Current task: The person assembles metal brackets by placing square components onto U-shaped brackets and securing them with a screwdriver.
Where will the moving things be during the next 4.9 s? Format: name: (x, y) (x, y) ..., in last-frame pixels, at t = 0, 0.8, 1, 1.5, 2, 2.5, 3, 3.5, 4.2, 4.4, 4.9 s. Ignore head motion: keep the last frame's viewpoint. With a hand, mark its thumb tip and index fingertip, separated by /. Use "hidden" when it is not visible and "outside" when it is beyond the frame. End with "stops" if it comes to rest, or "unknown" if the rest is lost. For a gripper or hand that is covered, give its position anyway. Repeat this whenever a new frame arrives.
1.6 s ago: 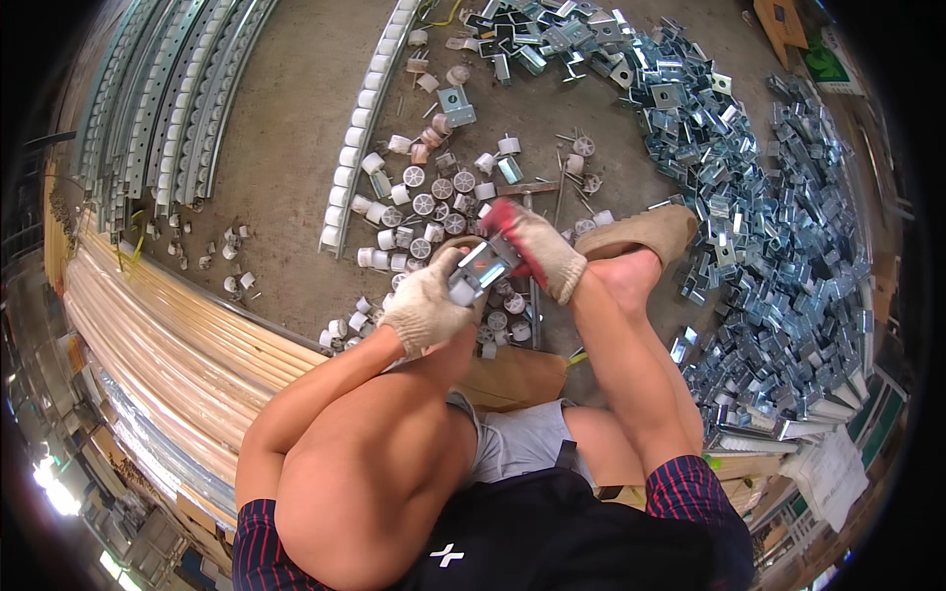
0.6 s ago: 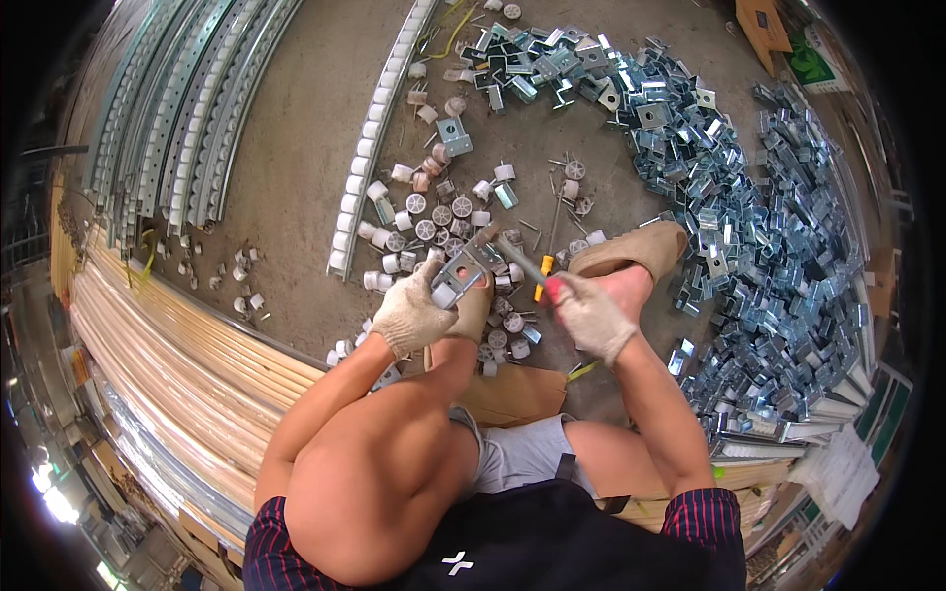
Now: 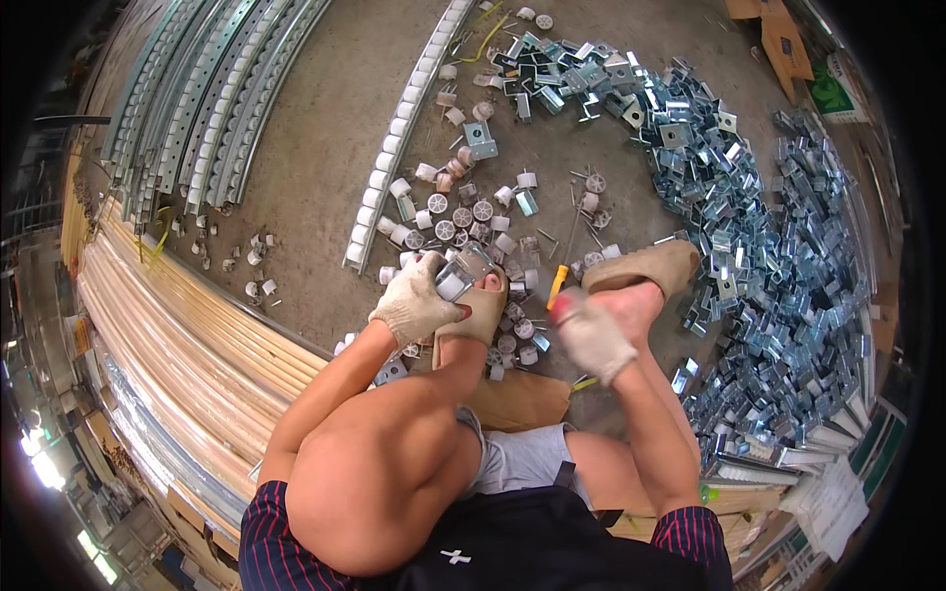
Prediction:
metal roller track with white wheels: (443, 288) (389, 358) (375, 353) (443, 299) (142, 305) (374, 313) (420, 293) (463, 289) (484, 313) stops
square metal end bracket: hidden hidden hidden (589, 120) (568, 189) (571, 252) (522, 281) (500, 264) (510, 282) (509, 284) (512, 290)
metal-handled hammer: (541, 284) (555, 272) (546, 306) stops
left hand: (466, 315)/(444, 270) (457, 425)/(469, 393) (478, 458)/(517, 425) (523, 234)/(511, 203) unknown
right hand: (579, 301)/(568, 305) (536, 304)/(552, 280) (549, 222)/(562, 197) (557, 148)/(559, 139) (577, 193)/(573, 182) (581, 249)/(576, 240) (531, 260)/(522, 257) (511, 238)/(500, 236) (513, 257)/(504, 263) (511, 259)/(502, 263) (527, 262)/(517, 265)

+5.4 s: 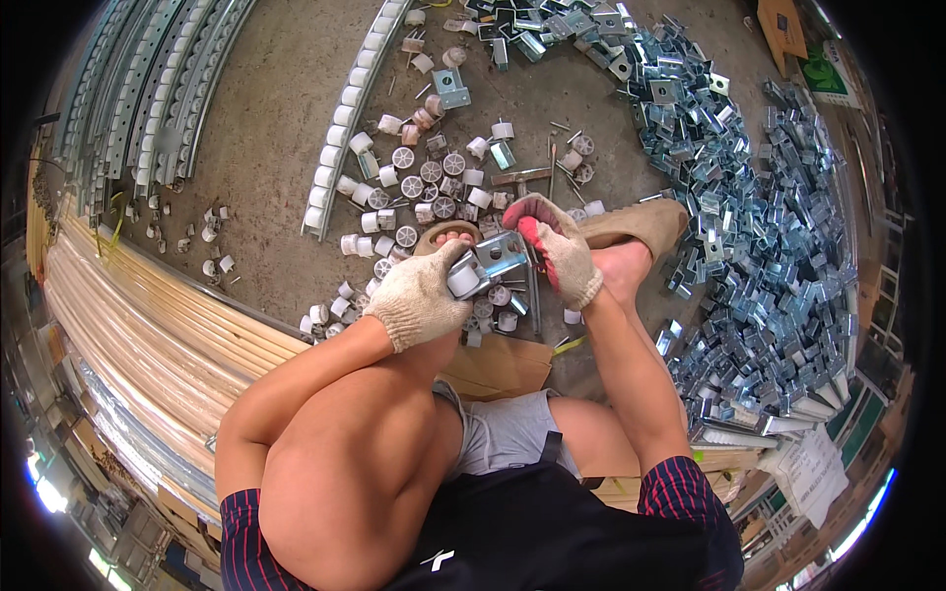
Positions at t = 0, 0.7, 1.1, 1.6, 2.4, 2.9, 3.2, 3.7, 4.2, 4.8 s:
metal roller track with white wheels: (463, 279) (462, 287) (461, 283) (458, 289) (453, 274) (288, 351) (297, 368) (289, 367) (296, 355) (298, 363)
square metal end bracket: (501, 254) (495, 258) (493, 256) (492, 264) (493, 260) (559, 120) stops
metal-handled hammer: (531, 273) (531, 273) (531, 273) (531, 273) (531, 273) (531, 273) (528, 209) (458, 237) (458, 257) (502, 242)
left hand: (463, 296)/(462, 249) (464, 293)/(454, 251) (463, 302)/(455, 246) (464, 300)/(464, 259) (464, 285)/(465, 235) (445, 248)/(414, 216) (429, 242)/(391, 215) (432, 255)/(402, 226) (436, 254)/(403, 230) (437, 272)/(403, 245)
right hand: (519, 221)/(508, 219) (510, 219)/(499, 220) (508, 215)/(497, 216) (498, 231)/(489, 232) (496, 226)/(486, 229) (547, 197)/(571, 163) (519, 237)/(535, 224) (502, 266)/(494, 239) (507, 287)/(497, 240) (527, 282)/(519, 241)

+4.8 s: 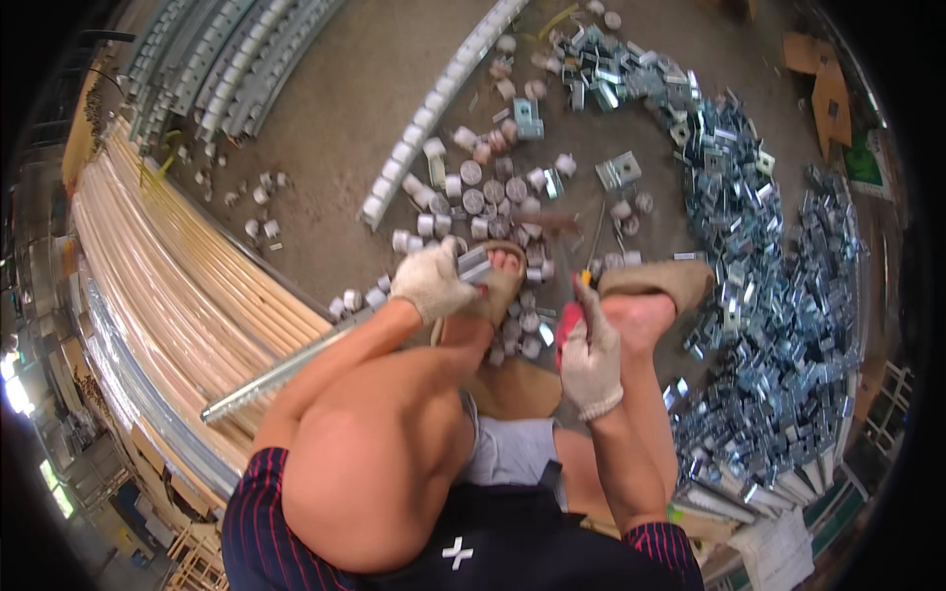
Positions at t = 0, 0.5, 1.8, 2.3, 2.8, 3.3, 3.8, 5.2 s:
metal roller track with white wheels: (325, 344) (321, 349) (321, 356) (316, 352) (486, 303) (362, 328) (356, 314) (297, 355)
square metal end bracket: (618, 170) (618, 170) (523, 278) (515, 275) (519, 283) (491, 238) (504, 229) (469, 241)
metal-handled hammer: (568, 270) (587, 238) (587, 238) (587, 238) (587, 238) (587, 238) (606, 250) (569, 273)
left hand: (480, 291)/(453, 259) (481, 300)/(461, 270) (486, 322)/(471, 277) (479, 315)/(477, 283) (479, 316)/(496, 264) (460, 282)/(464, 226) (471, 278)/(468, 225) (466, 281)/(449, 234)
right hand: (565, 316)/(565, 278) (581, 234)/(598, 216) (545, 261)/(544, 254) (538, 248)/(532, 246) (530, 263)/(524, 260) (526, 331)/(543, 314) (578, 276)/(581, 268) (570, 308)/(575, 281)

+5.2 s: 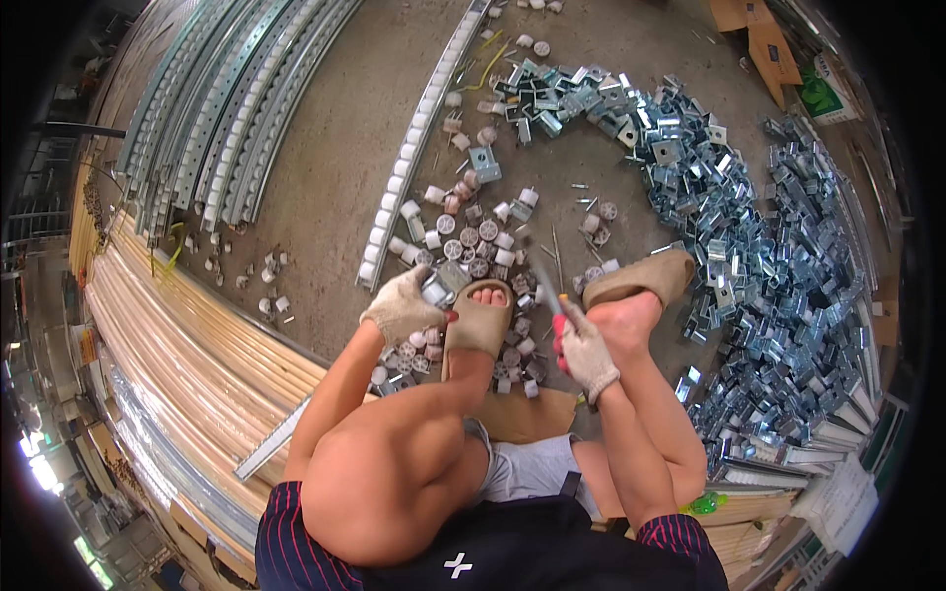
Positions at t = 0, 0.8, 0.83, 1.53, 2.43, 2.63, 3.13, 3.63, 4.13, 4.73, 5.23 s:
metal roller track with white wheels: (318, 402) (416, 331) (409, 335) (677, 221) (881, 369) (883, 337) (877, 264) hidden hidden hidden hidden
square metal end bracket: (449, 279) (579, 120) (587, 110) hidden hidden hidden hidden hidden hidden hidden hidden
left hand: (457, 316)/(436, 278) (379, 365)/(371, 330) (377, 361)/(369, 327) (556, 384)/(619, 370) (506, 380)/(536, 346) (499, 373)/(526, 339) (509, 375)/(521, 332) (397, 283)/(376, 252) (363, 272)/(342, 262) (402, 421)/(384, 391) (455, 460)/(463, 432)
right hand: (559, 321)/(560, 295) (475, 291)/(476, 268) (461, 279)/(459, 256) (576, 411)/(594, 378) (889, 384)/(885, 352) (898, 353)/(884, 325) (744, 282)/(741, 270) (706, 337)/(704, 322) (687, 339)/(689, 314) (599, 14)/(607, 13) outside

